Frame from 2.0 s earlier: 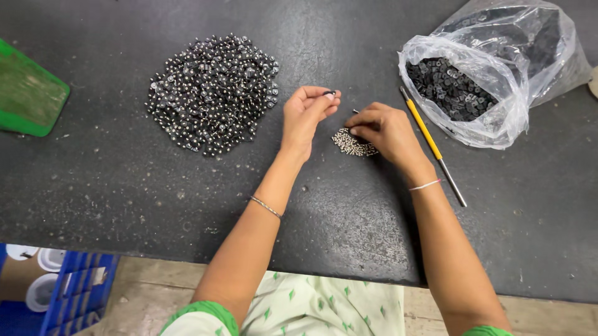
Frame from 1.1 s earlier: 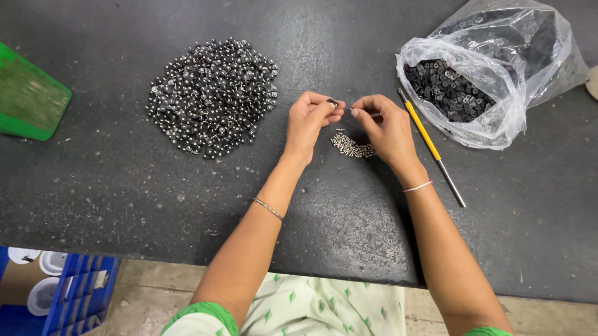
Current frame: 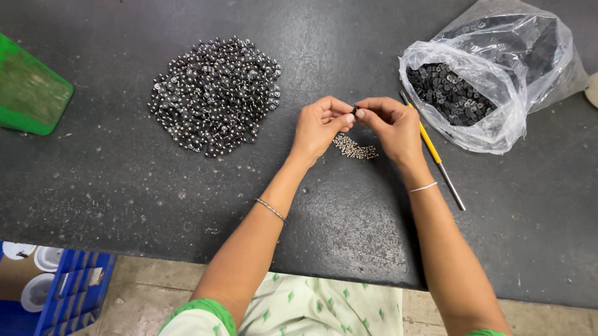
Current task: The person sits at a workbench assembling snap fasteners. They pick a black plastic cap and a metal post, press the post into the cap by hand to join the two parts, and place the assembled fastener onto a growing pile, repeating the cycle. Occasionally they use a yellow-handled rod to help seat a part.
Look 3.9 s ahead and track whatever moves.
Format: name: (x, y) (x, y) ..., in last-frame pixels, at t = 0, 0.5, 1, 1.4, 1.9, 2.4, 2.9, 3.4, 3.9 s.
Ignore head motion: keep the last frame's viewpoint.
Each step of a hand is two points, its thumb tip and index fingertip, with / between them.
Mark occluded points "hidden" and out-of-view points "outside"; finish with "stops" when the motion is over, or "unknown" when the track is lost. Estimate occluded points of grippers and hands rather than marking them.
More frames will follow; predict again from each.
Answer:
left hand: (351, 116)/(350, 112) (355, 116)/(355, 110) (243, 77)/(215, 57) (256, 80)/(213, 58) (311, 73)/(285, 33) (260, 121)/(201, 79) (241, 117)/(176, 84) (218, 114)/(171, 90) (224, 124)/(187, 101)
right hand: (361, 112)/(360, 106) (363, 110)/(364, 105) (381, 99)/(379, 91) (386, 98)/(383, 94) (377, 95)/(376, 91) (377, 93)/(376, 90) (375, 102)/(377, 96) (427, 73)/(452, 72) (426, 54)/(452, 44)

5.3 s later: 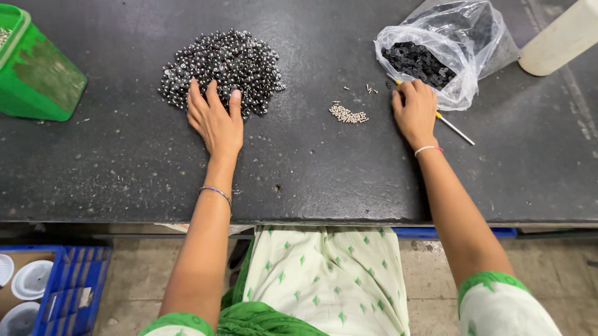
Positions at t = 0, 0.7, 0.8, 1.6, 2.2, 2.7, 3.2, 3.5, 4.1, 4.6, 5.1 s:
handful of black plastic caps: (407, 91) (406, 110) stops
left hand: (238, 92)/(212, 81) (236, 84)/(211, 74) (236, 84)/(211, 73) (233, 78)/(212, 74) (238, 93)/(228, 84) (315, 211)/(313, 196) (363, 209)/(356, 192) (369, 202)/(362, 186) (399, 227)/(391, 198) (364, 242)/(362, 245) (328, 202)/(320, 197)
right hand: (393, 92)/(399, 91) (345, 85)/(339, 82) (347, 85)/(342, 81) (435, 104)/(433, 98) (430, 110)/(427, 89) (416, 155)/(425, 143) (412, 151)/(424, 143) (414, 151)/(427, 142) (418, 129)/(439, 124) (427, 127)/(451, 125) (428, 128)/(449, 127)

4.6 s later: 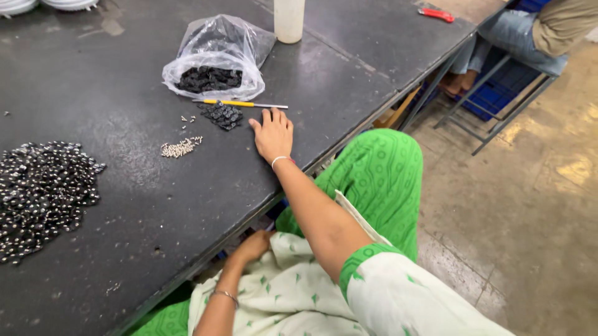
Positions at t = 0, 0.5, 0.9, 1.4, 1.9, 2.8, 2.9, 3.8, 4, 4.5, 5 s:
handful of black plastic caps: (221, 115) (221, 115) (221, 115) (221, 115) (221, 115) (221, 115) (221, 115) (216, 114) (235, 111) stops
black plastic cap: hidden hidden hidden hidden hidden hidden hidden hidden hidden (213, 128) (187, 122)
left hand: (279, 228)/(284, 232) (231, 223)/(225, 226) (246, 232)/(236, 237) (263, 247)/(253, 262) (271, 251)/(266, 258) (324, 215)/(329, 214) (319, 220)/(320, 217) (175, 118)/(170, 117) (175, 118)/(175, 116) (151, 122)/(163, 120) (184, 123)/(182, 119)
right hand: (248, 114)/(263, 103) (251, 115)/(264, 105) (252, 116)/(264, 106) (264, 78)/(278, 89) (251, 25)/(250, 27) (236, 62)/(232, 66) (238, 61)/(234, 65) (224, 122)/(215, 109) (214, 100)/(210, 92) (219, 130)/(212, 122) (192, 124)/(191, 118)

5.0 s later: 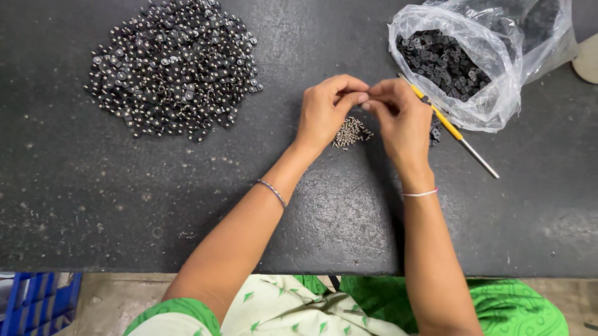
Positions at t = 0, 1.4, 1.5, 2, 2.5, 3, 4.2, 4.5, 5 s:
black plastic cap: (367, 95) (365, 91) (366, 91) (363, 94) (361, 96) (363, 102) (344, 77) (348, 80) (339, 79)
left hand: (364, 94)/(365, 87) (359, 91)/(357, 88) (359, 92)/(357, 89) (358, 92)/(356, 90) (356, 95)/(354, 92) (358, 100)/(357, 96) (342, 79)/(342, 71) (344, 82)/(347, 77) (336, 83)/(342, 75)
right hand: (371, 102)/(376, 95) (371, 93)/(372, 92) (371, 94)/(371, 92) (370, 96)/(366, 87) (367, 98)/(364, 89) (367, 103)/(369, 97) (357, 123)/(356, 110) (353, 121)/(354, 113) (354, 117)/(356, 112)

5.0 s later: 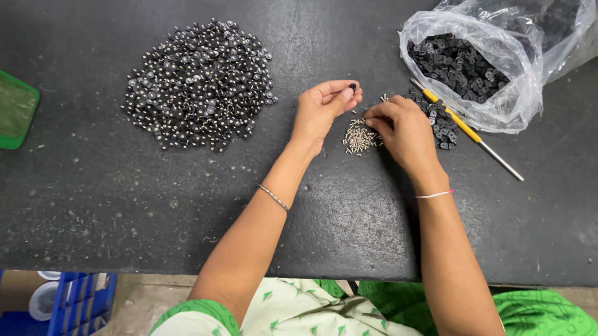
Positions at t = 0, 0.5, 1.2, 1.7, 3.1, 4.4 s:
yellow-handled metal rod: (466, 129) (462, 127) (465, 128) (465, 128) (465, 128) (460, 106)
black plastic cap: (352, 87) (349, 79) (351, 77) (358, 80) (373, 99) (359, 75)
small metal post: hidden hidden (355, 112) (376, 102) (374, 101) (362, 75)
left hand: (349, 90)/(355, 83) (346, 82)/(345, 83) (349, 80)/(353, 71) (353, 83)/(356, 75) (368, 104)/(369, 98) (355, 80)/(361, 70)
right hand: (367, 122)/(370, 117) (462, 116)/(466, 109) (357, 116)/(359, 106) (379, 102)/(384, 101) (377, 103)/(380, 98) (456, 102)/(460, 92)

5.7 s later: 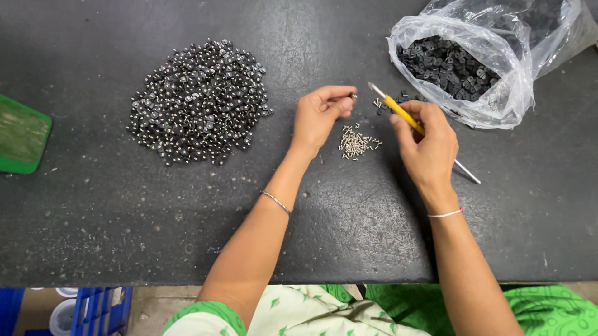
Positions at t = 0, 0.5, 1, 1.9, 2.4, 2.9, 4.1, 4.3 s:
yellow-handled metal rod: (421, 131) (417, 136) (416, 135) (414, 134) (428, 132) (471, 132) stops
black plastic cap: (354, 96) (382, 121) (386, 122) (387, 122) (339, 84) (337, 79) (363, 105) (365, 108)
small metal post: (355, 96) hidden hidden hidden (340, 84) (338, 79) (364, 106) (366, 108)
left hand: (350, 100)/(353, 90) (377, 122)/(382, 113) (375, 120)/(383, 111) (376, 123)/(383, 114) (335, 88)/(338, 80) (334, 84)/(340, 76) (357, 108)/(362, 101) (359, 111)/(364, 105)
right hand: (395, 115)/(404, 109) (393, 127)/(395, 116) (396, 127)/(397, 118) (395, 128)/(397, 121) (401, 123)/(411, 110) (450, 112)/(454, 103) (374, 110)/(375, 104) (372, 110)/(373, 105)

